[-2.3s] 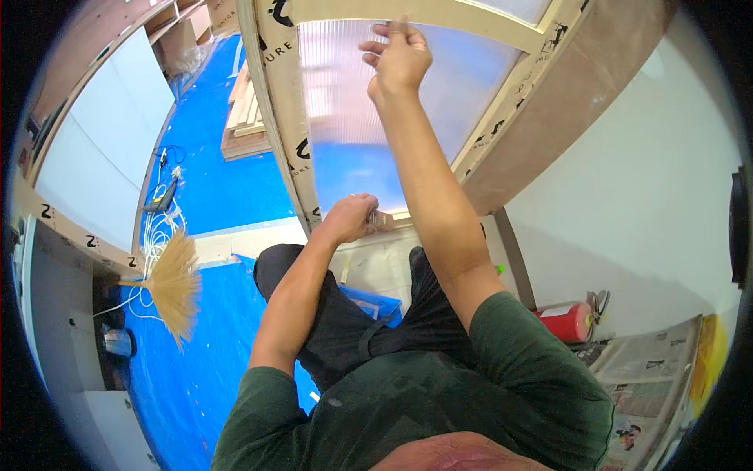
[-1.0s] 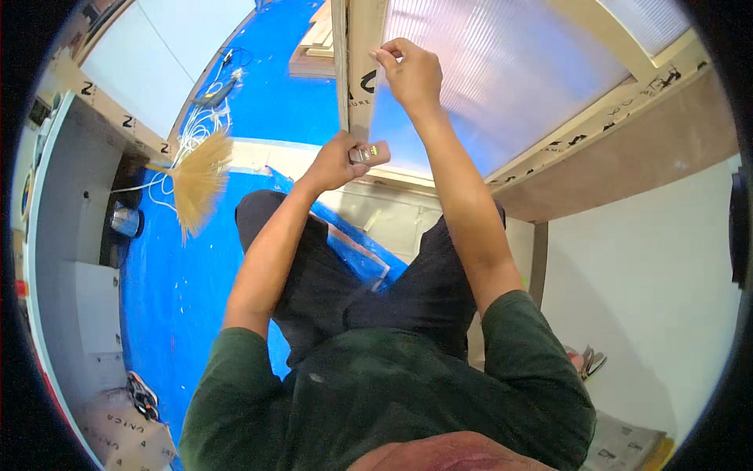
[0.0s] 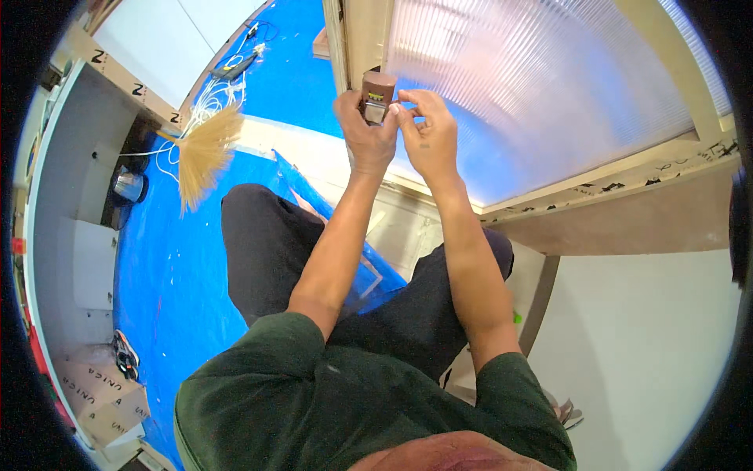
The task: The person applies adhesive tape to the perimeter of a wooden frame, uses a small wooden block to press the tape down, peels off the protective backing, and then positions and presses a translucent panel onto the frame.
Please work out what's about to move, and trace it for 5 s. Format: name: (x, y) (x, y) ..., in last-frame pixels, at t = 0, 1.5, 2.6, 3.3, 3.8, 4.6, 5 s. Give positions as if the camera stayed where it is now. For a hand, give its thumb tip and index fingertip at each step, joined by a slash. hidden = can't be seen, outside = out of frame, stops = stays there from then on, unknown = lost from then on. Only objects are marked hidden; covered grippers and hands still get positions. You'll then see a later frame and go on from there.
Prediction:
small wooden hand plane: (375, 100) outside outside (373, 108) (377, 89) (384, 6) outside
left hand: (396, 107)/(361, 92) outside outside (393, 114)/(360, 101) (398, 96)/(362, 84) (415, 17)/(366, 3) outside

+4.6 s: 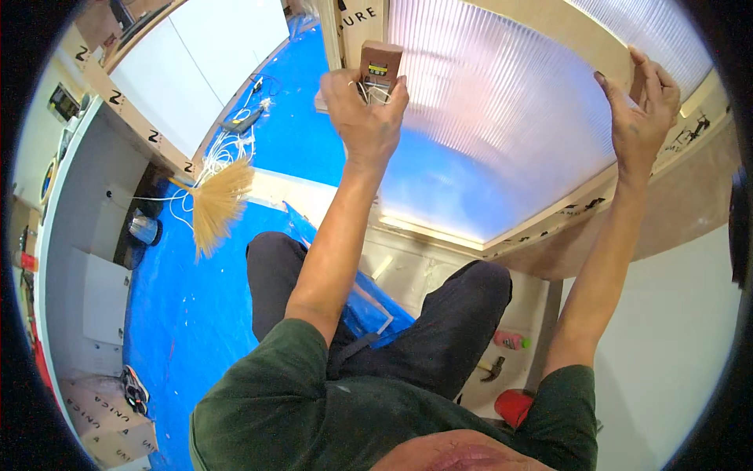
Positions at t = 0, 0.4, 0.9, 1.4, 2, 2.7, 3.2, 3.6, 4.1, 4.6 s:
small wooden hand plane: (378, 75) (379, 30) outside outside (549, 50) (429, 159) (377, 163) (378, 138) (379, 89) (379, 53)
left hand: (403, 83)/(362, 75) (410, 46)/(366, 30) (411, 16)/outside (413, 6)/outside (518, 31)/(538, 24) (441, 172)/(421, 151) (396, 166)/(366, 156) (397, 144)/(367, 135) (403, 96)/(366, 87) (409, 61)/(364, 51)
right hand: (600, 73)/(629, 47) (599, 74)/(628, 48) (599, 73)/(627, 46) (599, 74)/(625, 47) (609, 80)/(623, 46) (598, 77)/(625, 43) (594, 62)/(620, 35) (596, 72)/(624, 41) stops

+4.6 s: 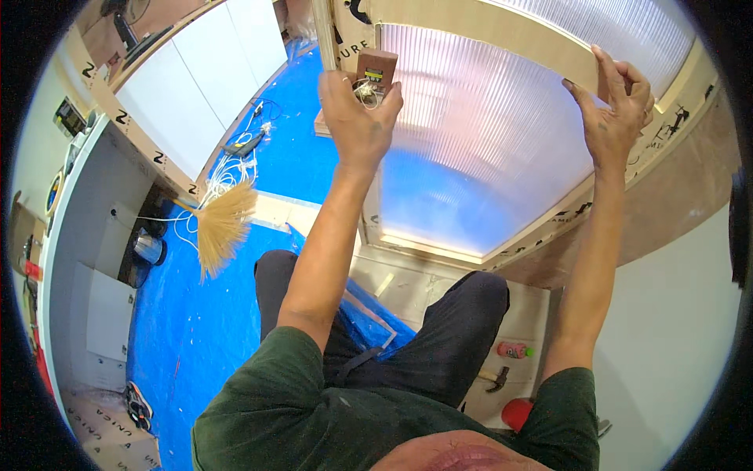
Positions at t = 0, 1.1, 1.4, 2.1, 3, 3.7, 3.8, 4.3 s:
small wooden hand plane: (372, 81) (428, 33) (503, 60) (373, 146) (373, 145) (373, 91) (372, 84) (372, 47)
left hand: (399, 88)/(358, 81) (403, 37)/(414, 16) (472, 53)/(496, 40) (396, 155)/(367, 142) (395, 149)/(364, 140) (400, 95)/(362, 87) (399, 90)/(360, 82) (397, 61)/(359, 44)
right hand: (568, 84)/(590, 51) (568, 80)/(592, 49) (562, 87)/(594, 54) (557, 85)/(584, 45) (492, 50)/(505, 5) stops

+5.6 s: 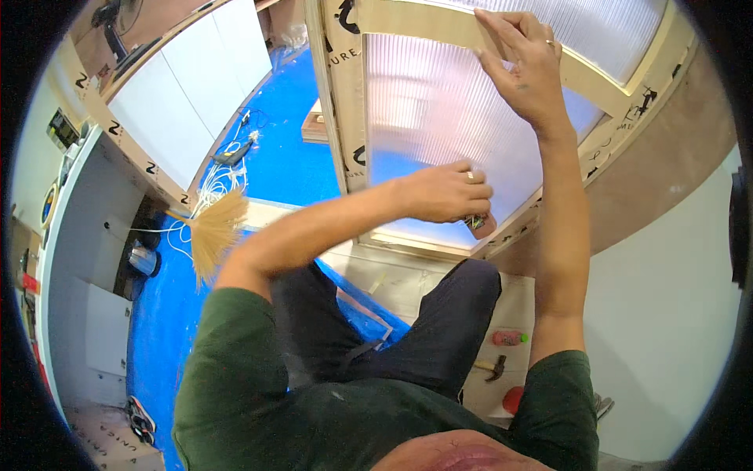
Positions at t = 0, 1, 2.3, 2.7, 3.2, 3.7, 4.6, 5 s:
small wooden hand plane: (476, 221) (368, 152) (367, 67) (366, 42) (393, 35) (486, 70) (389, 143) (408, 214)
left hand: (466, 209)/(479, 203) (385, 156)/(357, 148) (393, 72)/(356, 63) (392, 53)/(356, 35) (387, 45)/(381, 21) (470, 71)/(485, 59) (414, 157)/(384, 140) (412, 226)/(400, 203)
right hand: (483, 53)/(488, 20) (469, 52)/(492, 14) (466, 54)/(488, 16) (464, 55)/(487, 16) (466, 54)/(488, 14) (512, 61)/(496, 19) (455, 74)/(455, 47) (381, 103)/(390, 98)

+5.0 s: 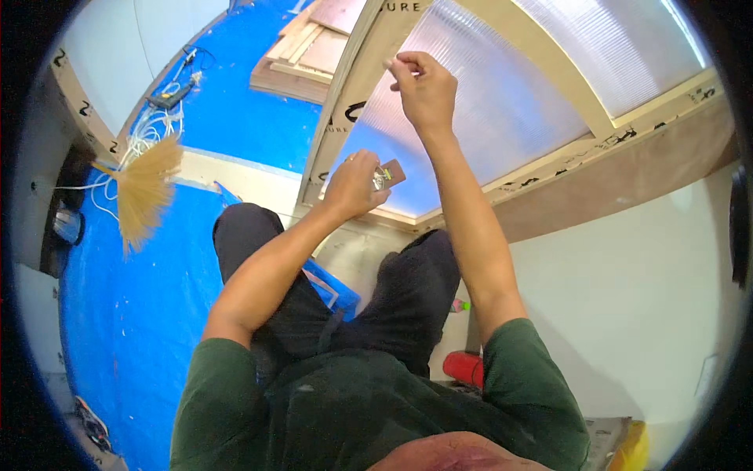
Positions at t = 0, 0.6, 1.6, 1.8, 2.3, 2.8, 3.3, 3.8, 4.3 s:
small wooden hand plane: (384, 178) (381, 186) (328, 147) (338, 153) (335, 149) (349, 123) (363, 89) (380, 58) (394, 33)
left hand: (385, 190)/(376, 166) (369, 197)/(369, 177) (344, 166)/(325, 147) (355, 156)/(330, 146) (352, 147)/(328, 144) (367, 127)/(343, 122) (383, 97)/(357, 90) (400, 69)/(370, 60) (415, 47)/(384, 30)
right hand: (395, 61)/(402, 59) (381, 87)/(386, 88) (355, 137)/(353, 136) (360, 138)/(358, 133) (356, 145)/(349, 143) (371, 127)/(369, 116) (385, 124)/(383, 109) (384, 126)/(379, 112) (390, 127)/(381, 118)

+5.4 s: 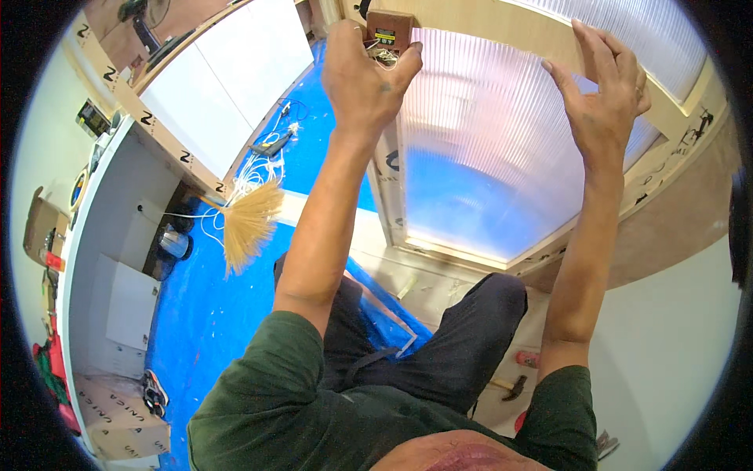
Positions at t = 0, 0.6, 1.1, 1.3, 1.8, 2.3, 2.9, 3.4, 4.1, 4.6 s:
small wooden hand plane: (386, 39) (399, 25) (441, 33) (465, 40) (500, 284) (413, 202) (436, 220) (438, 227) (445, 257) (434, 252)
left hand: (420, 52)/(373, 43) (407, 43)/(387, 13) (426, 40)/(434, 10) (450, 42)/(463, 17) (489, 276)/(501, 263) (427, 216)/(414, 189) (439, 239)/(429, 211) (443, 233)/(437, 231) (440, 272)/(435, 263) (431, 268)/(428, 254)
right hand: (553, 63)/(573, 27) (557, 71)/(580, 31) (556, 68)/(579, 29) (552, 70)/(579, 32) (575, 60)/(579, 31) (424, 39)/outside (408, 60)/outside (431, 56)/outside (412, 139)/(420, 138) (412, 122)/(419, 123)

